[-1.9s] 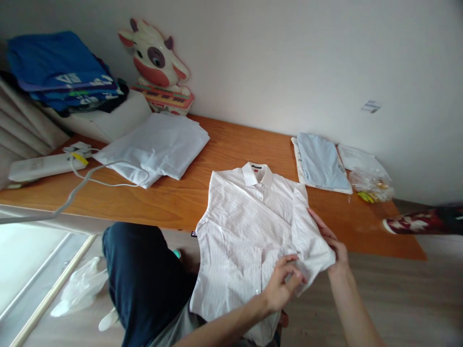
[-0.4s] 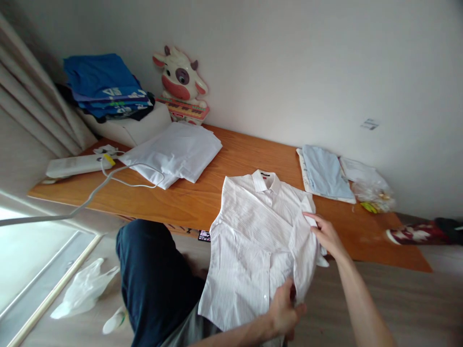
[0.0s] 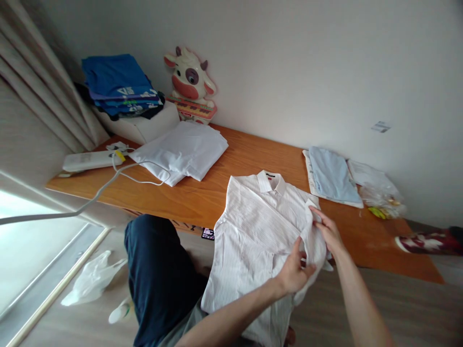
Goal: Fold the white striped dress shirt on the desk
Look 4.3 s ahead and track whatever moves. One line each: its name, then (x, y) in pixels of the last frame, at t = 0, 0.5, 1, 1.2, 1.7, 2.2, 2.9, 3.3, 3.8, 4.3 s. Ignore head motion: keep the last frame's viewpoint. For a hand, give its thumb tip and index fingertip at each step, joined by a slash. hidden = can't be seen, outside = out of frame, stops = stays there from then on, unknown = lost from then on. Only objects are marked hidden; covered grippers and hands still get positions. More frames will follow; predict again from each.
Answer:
left hand: (316, 270)/(301, 237) (304, 267)/(313, 262) (303, 253)/(307, 253) (298, 248)/(302, 250) (247, 240)/(243, 231) (236, 253)/(247, 251) (233, 252)/(232, 251) (229, 259)/(221, 267) (222, 284)/(219, 294) (216, 280)/(212, 289)
right hand: (314, 221)/(311, 207) (317, 219)/(318, 207) (319, 220)/(324, 207) (318, 220)/(322, 207) (305, 227)/(305, 217) (256, 264)/(251, 257) (248, 221)/(238, 214) (239, 197)/(231, 193) (238, 198)/(232, 186) (239, 191)/(235, 193)

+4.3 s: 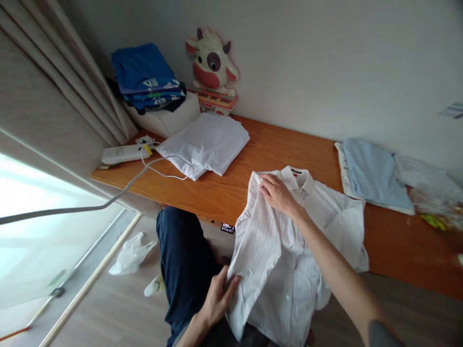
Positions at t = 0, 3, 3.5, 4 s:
left hand: (238, 278)/(234, 286) (234, 274)/(227, 259) unknown
right hand: (263, 189)/(259, 190) (258, 311)/(270, 328) (323, 290)/(315, 287) (330, 319)/(325, 314)

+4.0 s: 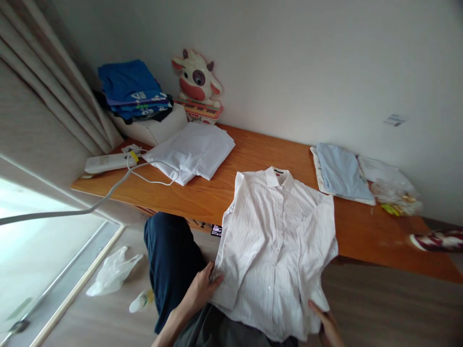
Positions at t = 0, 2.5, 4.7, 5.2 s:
white striped dress shirt: (273, 251) (269, 238) (275, 232) (281, 235)
left hand: (223, 275)/(220, 272) (285, 286)/(286, 284) (248, 246)/(239, 221) (261, 253)/(239, 224)
right hand: (314, 305)/(311, 302) (292, 253)/(283, 248) (315, 201)/(316, 186) (330, 220)/(326, 207)

